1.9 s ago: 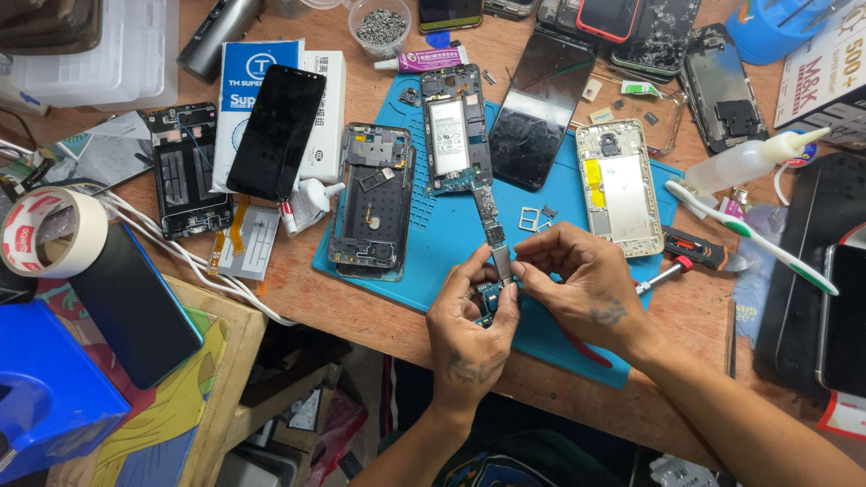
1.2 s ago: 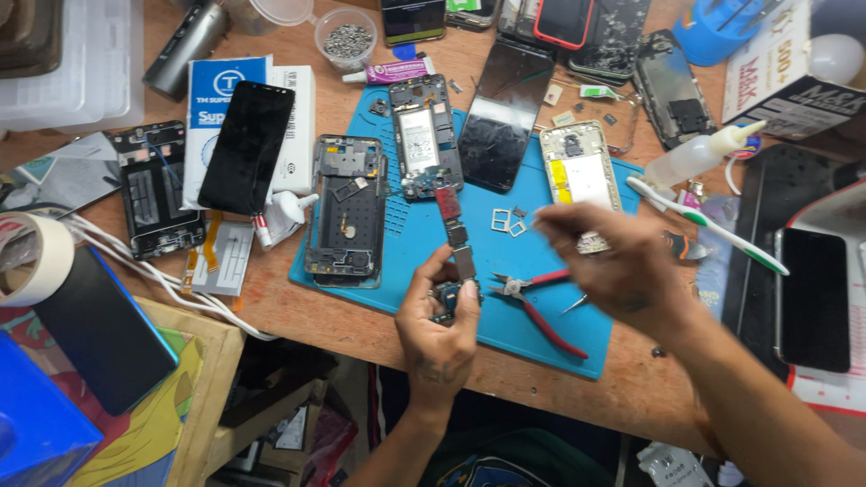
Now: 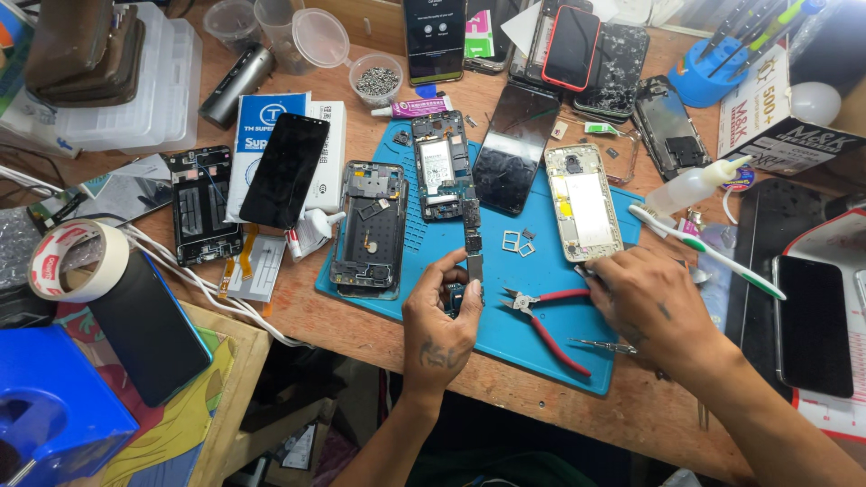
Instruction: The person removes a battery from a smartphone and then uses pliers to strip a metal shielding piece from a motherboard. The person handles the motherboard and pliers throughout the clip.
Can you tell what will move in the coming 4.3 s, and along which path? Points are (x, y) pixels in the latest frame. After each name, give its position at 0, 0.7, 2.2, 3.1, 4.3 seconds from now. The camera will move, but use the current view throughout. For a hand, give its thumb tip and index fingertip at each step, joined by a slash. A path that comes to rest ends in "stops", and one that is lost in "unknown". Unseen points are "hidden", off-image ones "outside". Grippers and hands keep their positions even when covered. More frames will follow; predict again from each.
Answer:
long narrow phone motherboard: (474, 245) (476, 249) (480, 250) (482, 255) (488, 258)
small flat metal blade: hidden (503, 258) (482, 253) (482, 259) (485, 266)
silver screwdriver with red cap: (612, 348) hidden (589, 337) stops
left hand: (478, 284)/(468, 253) (483, 289)/(473, 252) (488, 293)/(479, 255) (486, 297)/(482, 259) (487, 302)/(486, 266)
right hand: (591, 284)/(596, 272) (518, 264)/(508, 248) (497, 264)/(491, 248) (502, 274)/(490, 255) (512, 289)/(487, 261)

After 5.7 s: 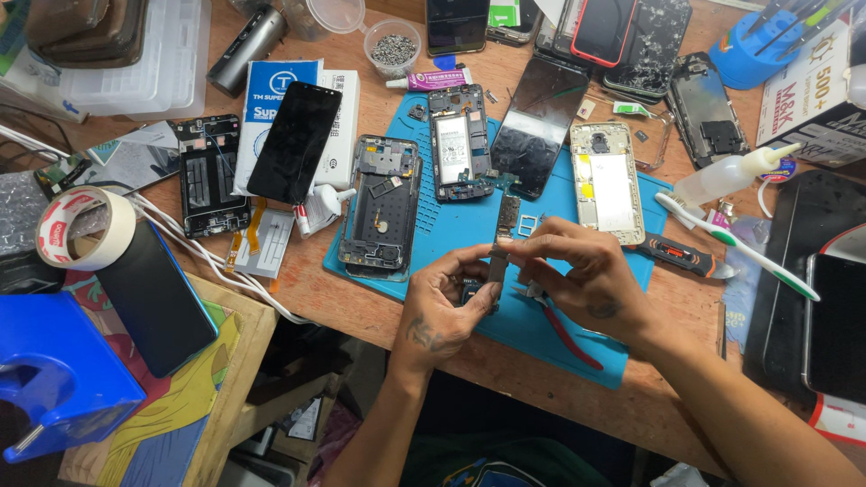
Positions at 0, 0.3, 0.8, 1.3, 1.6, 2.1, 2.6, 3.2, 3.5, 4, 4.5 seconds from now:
long narrow phone motherboard: (503, 241) (500, 242) (502, 241) (502, 240) (504, 241) (502, 241) (498, 239) (494, 246) (555, 286) (582, 290) (571, 279)
small flat metal blade: (499, 252) (497, 257) (501, 247) (501, 247) (500, 250) (498, 253) (493, 263) (517, 270) (530, 254) stops
left hand: (500, 287)/(499, 249) (499, 283)/(496, 247) (497, 285)/(495, 249) (497, 285)/(494, 248) (498, 286)/(496, 249) (499, 287)/(496, 250) (495, 285)/(492, 248) (482, 283)/(490, 251) (518, 321)/(514, 281) (545, 296)/(543, 275) (556, 288)/(546, 271)
right hand: (525, 274)/(502, 246) (522, 281)/(498, 261) (520, 265)/(513, 241) (519, 264)/(510, 237) (521, 266)/(508, 242) (523, 269)/(508, 245) (518, 273)/(506, 253) (529, 267)/(525, 255) (574, 300)/(545, 229) (602, 306)/(579, 268) (565, 302)/(576, 270)

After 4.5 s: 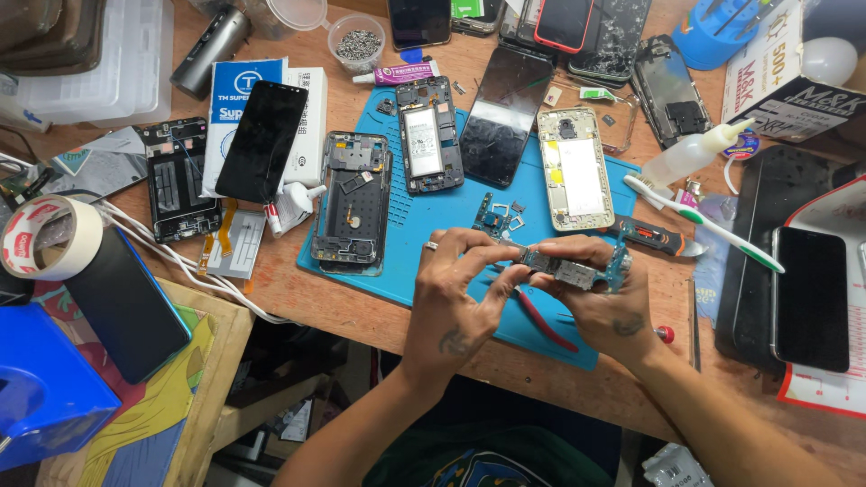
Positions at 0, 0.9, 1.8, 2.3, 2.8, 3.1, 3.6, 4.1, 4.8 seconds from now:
long narrow phone motherboard: (539, 262) (528, 261) (527, 258) (530, 266) (534, 268) (537, 269) (547, 260) (550, 258) (557, 248)
left hand: (522, 272)/(512, 255) (506, 256)/(497, 254) (499, 257)/(494, 244) (514, 254)/(507, 251) (514, 251)/(506, 252) (512, 255)/(505, 255) (502, 260)/(495, 253) (504, 265)/(505, 241) (501, 269)/(495, 264)
right hand: (536, 287)/(545, 254) (527, 283)/(535, 254) (532, 280)/(539, 254) (527, 292)/(538, 263) (528, 293)/(549, 265) (532, 295)/(559, 268) (542, 286)/(566, 261) (554, 281)/(569, 254) (559, 266)/(570, 246)

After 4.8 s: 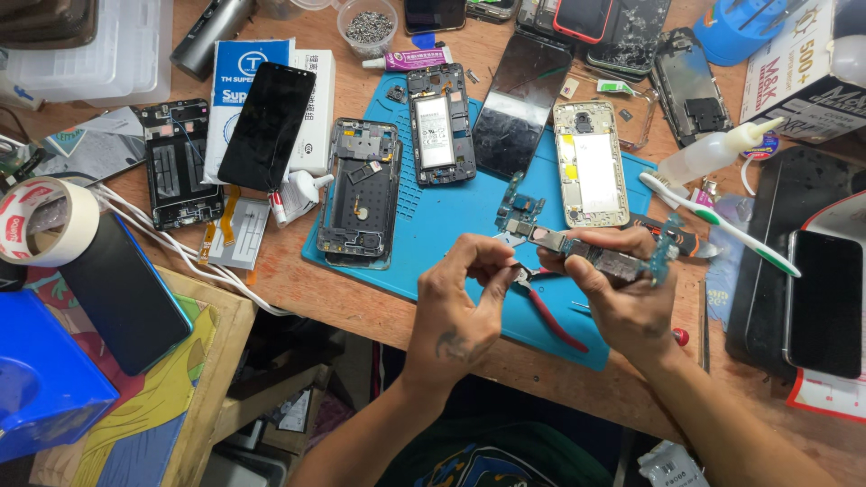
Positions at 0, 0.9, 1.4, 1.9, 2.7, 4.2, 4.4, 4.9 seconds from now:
long narrow phone motherboard: (574, 248) (563, 259) (540, 256) (450, 220) (473, 221) stops
small flat metal blade: (510, 239) (510, 239) (510, 239) (495, 243) (481, 220) (468, 235) stops
left hand: (517, 268)/(510, 263) (525, 274)/(523, 259) (499, 273)/(501, 266) (418, 254)/(431, 255) (442, 252)/(456, 243) (443, 253)/(461, 262) stops
right hand: (575, 266)/(588, 246) (567, 278)/(573, 258) (560, 273)/(551, 242) (508, 254)/(498, 241) (500, 232)/(497, 216) (490, 249)/(485, 237) stops

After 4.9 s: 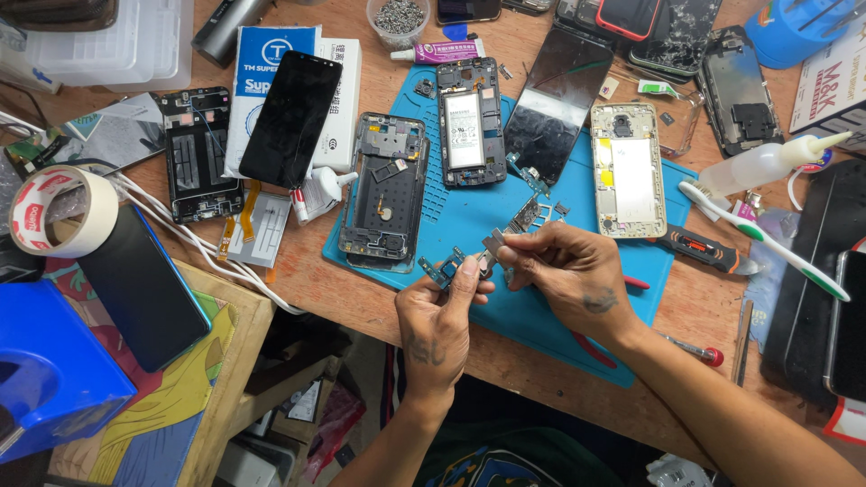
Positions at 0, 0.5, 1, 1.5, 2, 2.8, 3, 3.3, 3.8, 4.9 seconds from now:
long narrow phone motherboard: (506, 235) (502, 234) (505, 234) (505, 234) (505, 232) (481, 212) (487, 212) (497, 219) (503, 219) (494, 223)
small flat metal blade: (494, 243) (497, 241) (494, 243) (492, 242) (491, 243) (511, 247) (517, 253) stops
left hand: (471, 263)/(490, 267) (468, 254)/(486, 258) (470, 256)/(488, 262) (470, 257)/(492, 258) (470, 258)/(492, 259) (463, 259)/(475, 244) (469, 264)/(477, 242) (476, 268)/(486, 244) (482, 269)/(490, 250) (492, 274)/(492, 251)
right hand: (516, 257)/(509, 246) (518, 256)/(510, 242) (514, 262)/(508, 249) (512, 262)/(506, 249) (513, 263)/(505, 249) (515, 251)/(518, 237) (498, 264)/(504, 234) (494, 263)/(495, 247) (503, 251)/(499, 257) (502, 270)/(502, 248)

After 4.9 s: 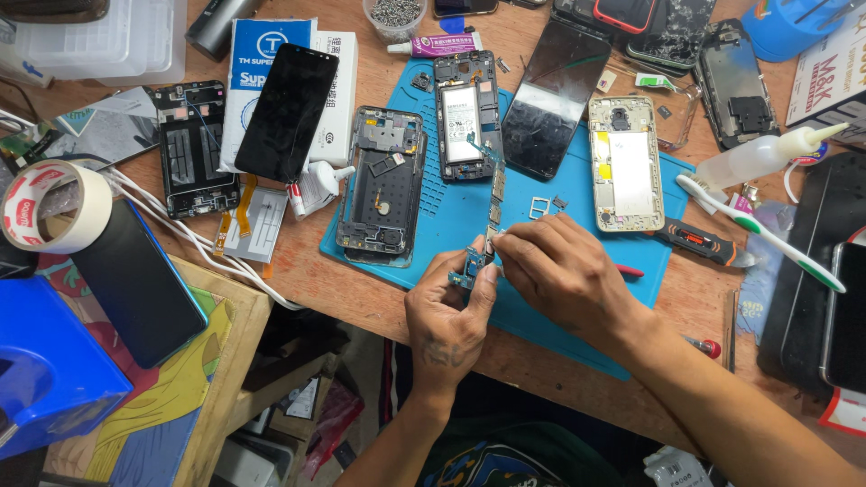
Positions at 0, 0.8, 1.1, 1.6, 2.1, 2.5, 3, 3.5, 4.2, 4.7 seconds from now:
long narrow phone motherboard: (494, 216) (505, 223) (504, 223) (499, 234) (509, 235) (512, 243) (521, 244) (533, 252) stops
red-handled cutting pliers: (626, 272) (626, 272) (626, 272) (626, 272) (567, 287) (582, 295) (602, 282) (583, 280) stops
tiny metal shielding piece: hidden hidden (523, 235) (523, 308) (541, 300) stops
left hand: (492, 267)/(492, 244) (487, 271)/(490, 253) (479, 269)/(485, 251) (477, 284)/(478, 265) (486, 285)/(485, 268) (484, 286)/(486, 272) (491, 293)/(490, 277) (501, 302)/(499, 285) stops
right hand: (502, 263)/(502, 241) (506, 255)/(511, 248) (521, 236)/(519, 236) (537, 314)/(524, 296) (559, 323)/(572, 267) (597, 339)/(597, 275) (591, 316)/(595, 258) (570, 310)/(578, 262) stops

